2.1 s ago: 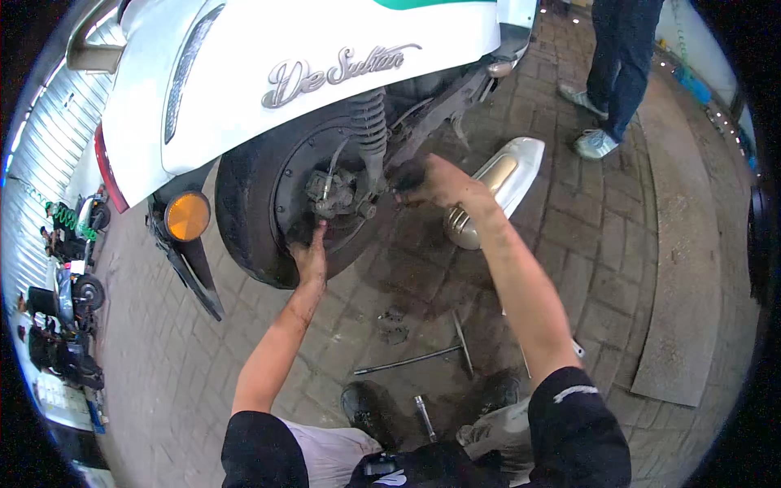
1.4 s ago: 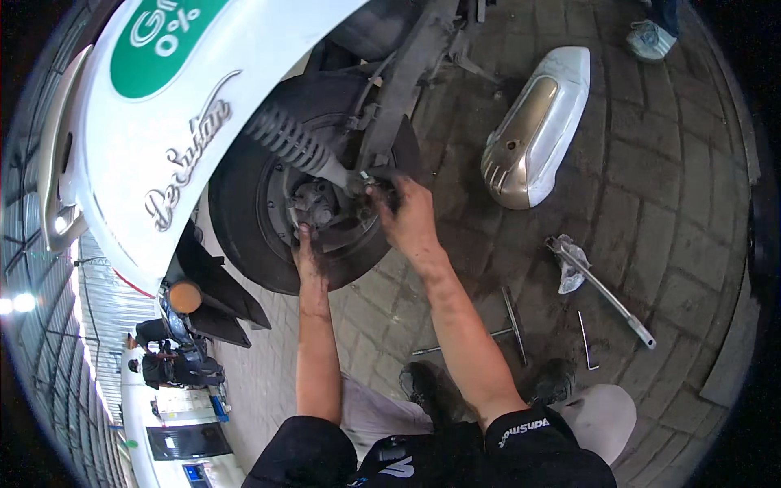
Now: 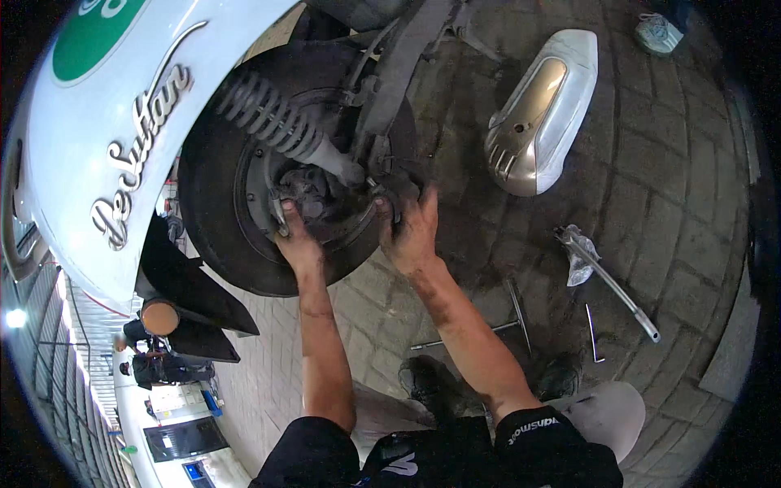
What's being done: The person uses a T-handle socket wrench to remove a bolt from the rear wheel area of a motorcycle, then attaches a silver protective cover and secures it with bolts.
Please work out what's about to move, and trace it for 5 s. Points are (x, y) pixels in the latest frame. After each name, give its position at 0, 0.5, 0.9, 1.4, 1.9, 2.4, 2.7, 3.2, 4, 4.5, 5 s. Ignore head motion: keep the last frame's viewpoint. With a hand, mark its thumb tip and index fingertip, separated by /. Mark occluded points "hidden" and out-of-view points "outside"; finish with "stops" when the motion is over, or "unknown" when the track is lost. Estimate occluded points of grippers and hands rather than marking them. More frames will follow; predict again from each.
left hand: (286, 201)/(278, 196) (284, 206)/(271, 203) (291, 197)/(280, 199) (299, 198)/(291, 198) (324, 222)/(278, 193) (320, 224)/(281, 192) (315, 224)/(279, 192) (318, 217)/(284, 189) (331, 211)/(301, 186) (328, 209)/(294, 182) (326, 210)/(298, 189)
right hand: (380, 203)/(390, 175) (337, 196)/(329, 180) (331, 188)/(328, 175) (335, 187)/(327, 175) (336, 190)/(325, 174) (340, 183)/(335, 170) (337, 187)/(327, 175) (341, 182)/(336, 170) (349, 179)/(330, 160) stops

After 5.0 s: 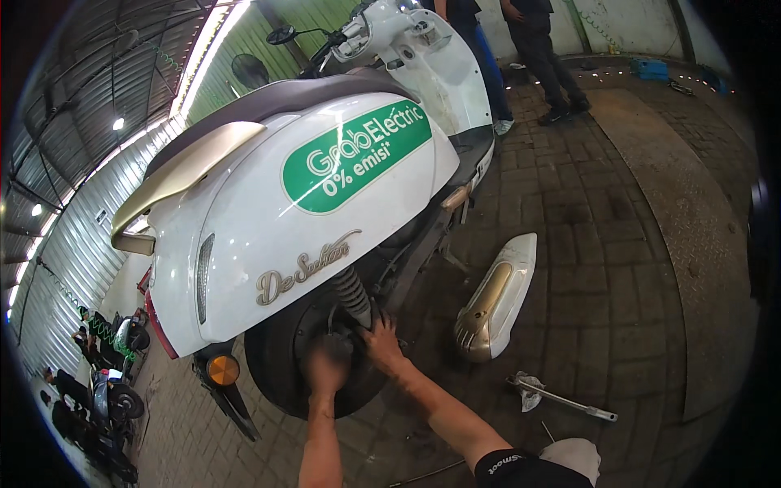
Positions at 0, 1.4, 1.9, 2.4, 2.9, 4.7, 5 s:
left hand: (346, 358)/(329, 340) (346, 360)/(329, 340) (348, 358)/(332, 341) (348, 357)/(331, 336) (347, 358)/(327, 340) (322, 364)/(335, 366) (319, 356)/(330, 363)
right hand: (363, 338)/(356, 327) (362, 337)/(355, 326) (364, 337)/(356, 327) (365, 338)/(359, 329) (360, 339)/(357, 328) (394, 411)/(385, 396) (418, 403)/(411, 388)

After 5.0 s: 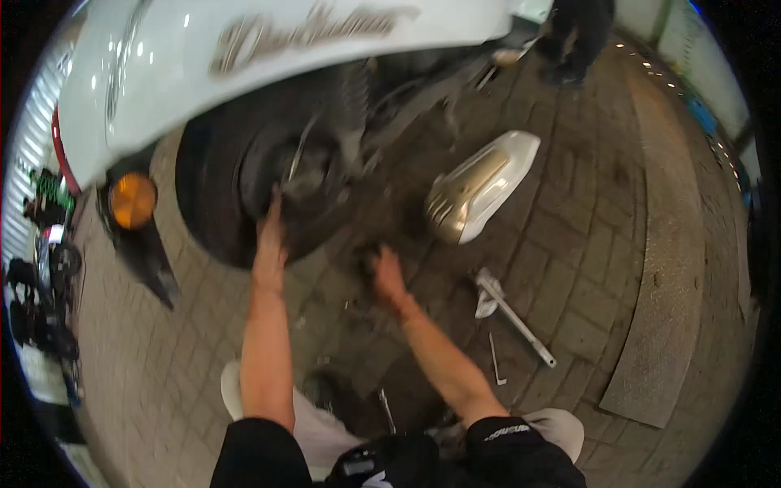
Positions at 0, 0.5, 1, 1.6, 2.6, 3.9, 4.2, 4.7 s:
left hand: (270, 189)/(278, 201) (280, 185)/(272, 200) (276, 187)/(272, 202) (259, 179)/(271, 171) (262, 182)/(267, 177) stops
right hand: (365, 270)/(362, 251) (364, 298)/(364, 294) (350, 293)/(349, 288) (300, 224)/(310, 208) (293, 208)/(303, 195) stops

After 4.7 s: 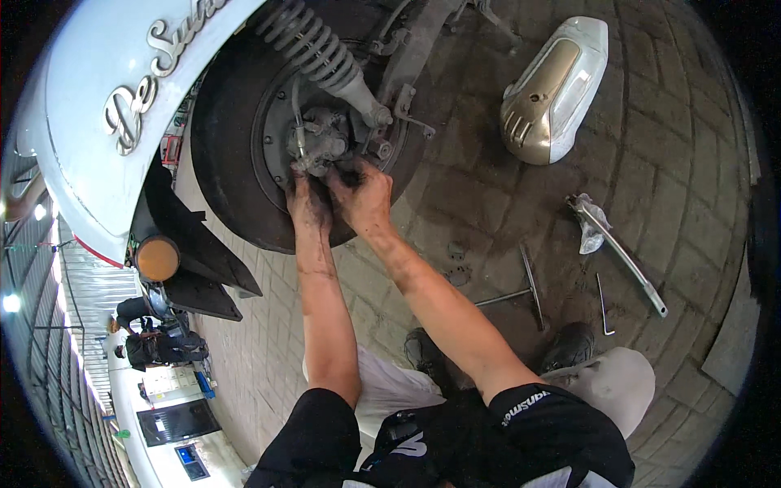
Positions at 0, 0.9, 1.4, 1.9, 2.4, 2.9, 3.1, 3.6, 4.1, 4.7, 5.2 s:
chrome socket with extension bar: (480, 372) (480, 372) (480, 372) (480, 372) (480, 372) (489, 377) (486, 366) (389, 204) (368, 188) (353, 200) (352, 197)
left hand: (295, 166)/(305, 155) (294, 165)/(305, 156) (293, 167)/(303, 156) (292, 167)/(305, 155) (292, 155)/(309, 149) (336, 175)/(318, 169) (431, 203)/(405, 178) (415, 164)/(439, 166) (385, 163)/(428, 148) (363, 173)/(401, 161) (363, 190)/(385, 167)
right hand: (332, 174)/(339, 166) (332, 175)/(340, 163) (333, 168)/(339, 165) (330, 173)/(340, 165) (364, 177)/(373, 163) (499, 357)/(495, 352) (498, 345)/(494, 338) (448, 187)/(434, 135) (440, 190)/(421, 162) (432, 192)/(422, 165) (438, 170)/(447, 171)

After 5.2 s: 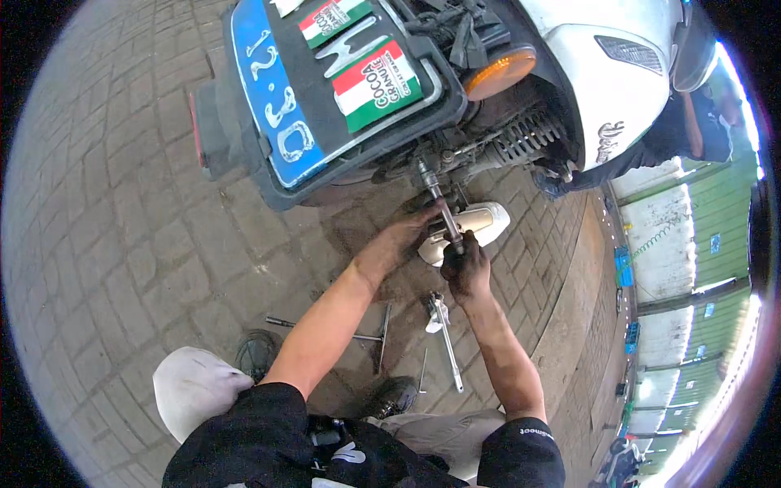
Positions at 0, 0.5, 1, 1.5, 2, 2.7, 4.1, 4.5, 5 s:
chrome socket with extension bar: (442, 205) (430, 195) (438, 197) (432, 190) (431, 192) (527, 224) (477, 195) (487, 203) (478, 195)
left hand: (441, 205)/(444, 202) (441, 204)/(438, 197) (445, 204)/(438, 202) (428, 194)/(431, 192) (415, 173)/(415, 175) (439, 163)/(437, 169) (450, 183)/(451, 187) (459, 190)/(459, 192) (466, 184)/(447, 181)
right hand: (461, 231)/(450, 232) (448, 231)/(444, 227) (450, 228)/(458, 217) (446, 226)/(450, 200) (435, 214)/(436, 202) (454, 219)/(458, 195) (458, 222)/(476, 204) (471, 219)/(478, 207) (472, 215)/(474, 208)

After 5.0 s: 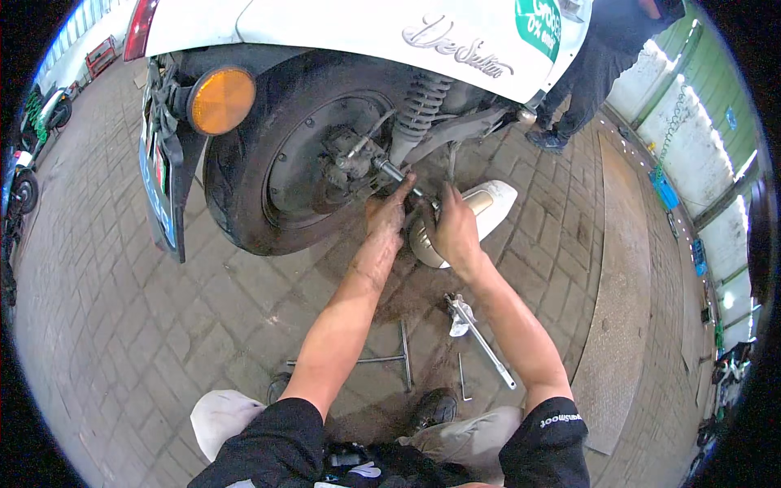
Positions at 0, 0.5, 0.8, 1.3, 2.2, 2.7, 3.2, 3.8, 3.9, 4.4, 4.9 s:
chrome socket with extension bar: (406, 184) (406, 181) (418, 182) (439, 236) (462, 276) (450, 282) (435, 272) (453, 297) (450, 298) (452, 297) (446, 285)
long chrome ratchet wrench: (482, 342) (482, 342) (482, 342) (455, 320) (508, 321) (492, 319) (489, 322) (504, 330) (501, 330) (496, 336) (481, 326)
left hand: (415, 178)/(405, 183) (396, 182)/(411, 183) (410, 174)/(410, 185) (441, 233)/(438, 233) (431, 223)/(447, 236) (417, 229)/(433, 242) (400, 221)/(424, 233) (423, 254)/(439, 264) (419, 254)/(436, 266) (422, 258)/(442, 275) (416, 255)/(441, 270)
right hand: (433, 205)/(437, 197) (425, 196)/(431, 192) (440, 186)/(432, 203) (454, 312)/(456, 299) (514, 320)/(508, 304) (482, 315)/(489, 296) (482, 318)/(487, 313) (515, 323)/(502, 312) (507, 324)/(498, 314) (488, 330)/(494, 316) (463, 317)/(477, 301)

